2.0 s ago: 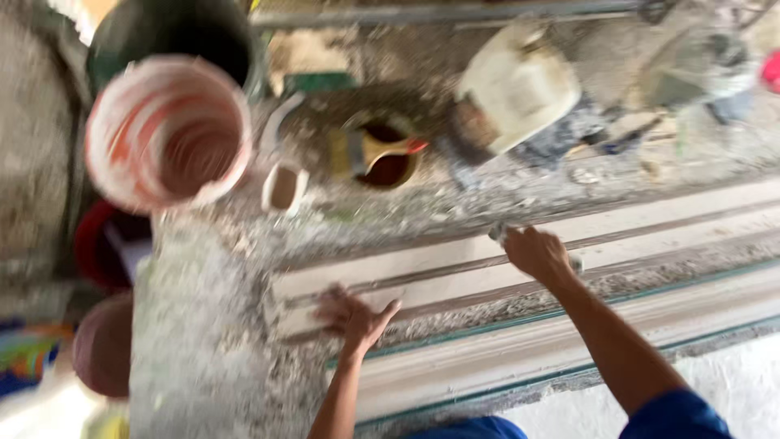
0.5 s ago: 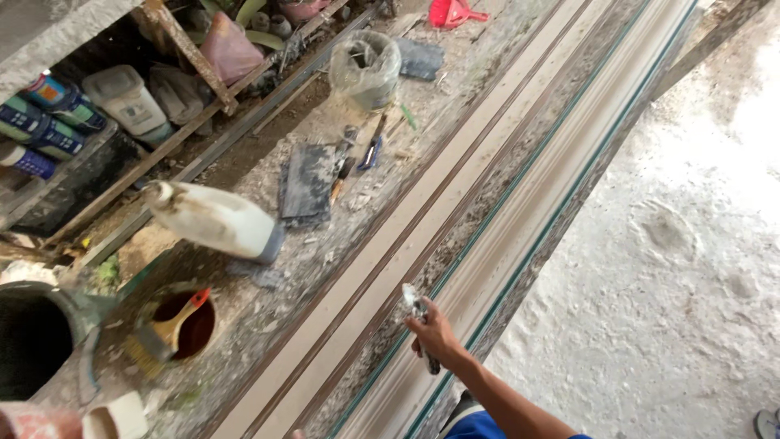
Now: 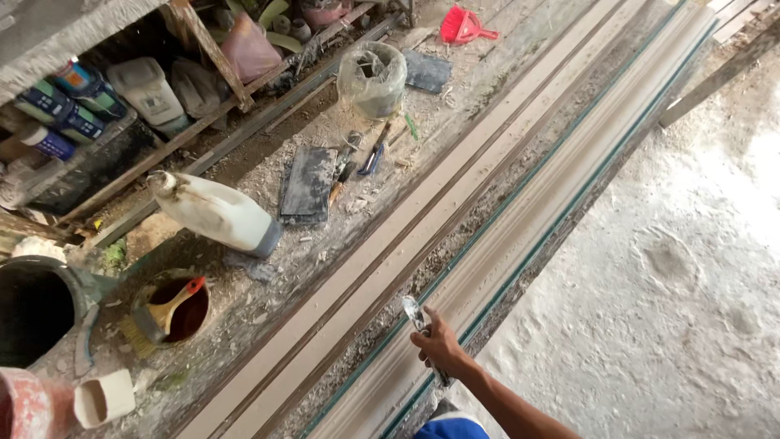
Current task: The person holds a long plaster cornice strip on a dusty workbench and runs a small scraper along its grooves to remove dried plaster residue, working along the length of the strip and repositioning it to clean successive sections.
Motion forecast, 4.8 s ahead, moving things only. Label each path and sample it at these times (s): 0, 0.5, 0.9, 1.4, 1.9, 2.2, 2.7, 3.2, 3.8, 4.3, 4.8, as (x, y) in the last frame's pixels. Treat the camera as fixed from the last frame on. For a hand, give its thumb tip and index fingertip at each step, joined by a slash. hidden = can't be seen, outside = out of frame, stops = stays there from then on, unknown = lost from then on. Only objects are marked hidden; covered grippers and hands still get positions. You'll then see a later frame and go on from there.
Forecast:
small metal scraper: (423, 332) (396, 370) outside (340, 371) (318, 381) (331, 367) (306, 388) (291, 399) (292, 420) (317, 380) (319, 372)
left hand: (301, 380)/(290, 379) outside outside outside outside outside (296, 433)/(262, 434) (290, 433)/outside outside outside outside
right hand: (412, 334)/(426, 306) (387, 381)/(400, 348) outside/(351, 430) (345, 364)/(321, 367) (322, 378)/(316, 382) (332, 369)/(327, 370) (316, 378)/(307, 382) (300, 400)/(294, 393) (294, 428)/(295, 414) (311, 388)/(298, 386) (308, 392)/(297, 390)

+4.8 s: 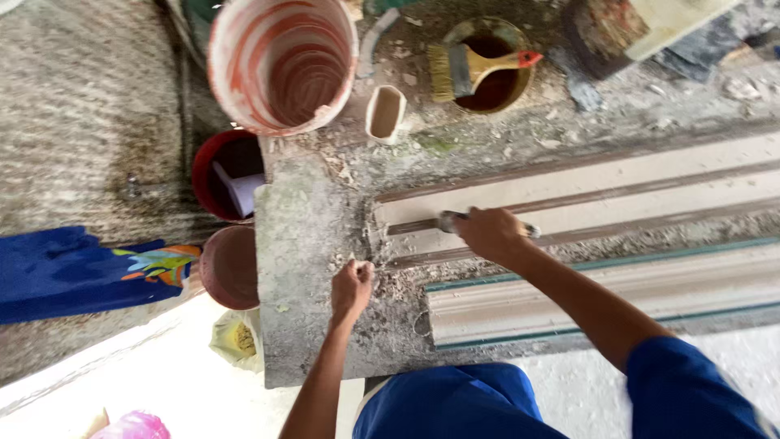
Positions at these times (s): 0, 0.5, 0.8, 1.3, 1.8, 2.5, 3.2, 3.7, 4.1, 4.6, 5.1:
small metal scraper: (469, 224) (439, 232) (418, 263) (400, 281) (389, 265) (388, 264) (392, 263) (395, 264) (397, 272) (411, 246) (406, 251)
left hand: (370, 264)/(366, 267) (360, 276)/(351, 288) (365, 253)/(346, 243) (407, 237)/(402, 240) (416, 236)/(406, 235) (416, 239)/(402, 245) (400, 234)/(389, 237) (417, 238)/(401, 225) (408, 233)/(402, 224) (400, 269)/(391, 270) (397, 271)/(396, 268)
right hand: (451, 233)/(437, 224) (425, 236)/(426, 230) (414, 266)/(410, 254) (387, 291)/(392, 274) (375, 279)/(386, 263) (374, 278)/(381, 261) (384, 284)/(389, 270) (387, 277)/(390, 256) (382, 280)/(388, 259) (403, 261)/(407, 243) (397, 261)/(398, 251)

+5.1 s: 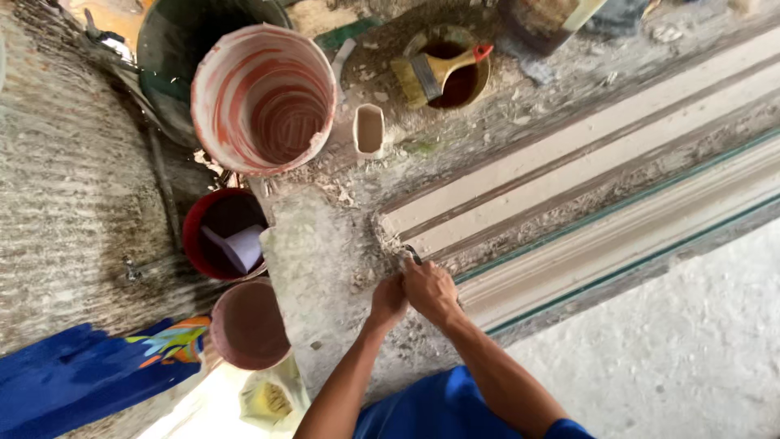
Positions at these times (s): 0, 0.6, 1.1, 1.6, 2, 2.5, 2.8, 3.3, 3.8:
small metal scraper: (414, 257) (407, 258) (390, 254) (399, 266) (396, 253) (402, 260) (401, 258) (395, 234) (403, 251)
left hand: (410, 280)/(409, 278) (381, 238)/(367, 245) (403, 220)/(393, 229) (406, 220)/(395, 225) (402, 225)/(386, 220) (410, 223)/(396, 219) (401, 216)/(390, 211) (396, 212)/(383, 210) (400, 209)/(390, 209)
right hand: (409, 270)/(407, 260) (395, 266)/(397, 252) (390, 275)/(388, 261) (390, 273)/(388, 255) (392, 269)/(391, 258) (392, 267)/(391, 252) (390, 262)/(388, 243) (390, 251)/(388, 240) (389, 252)/(388, 241)

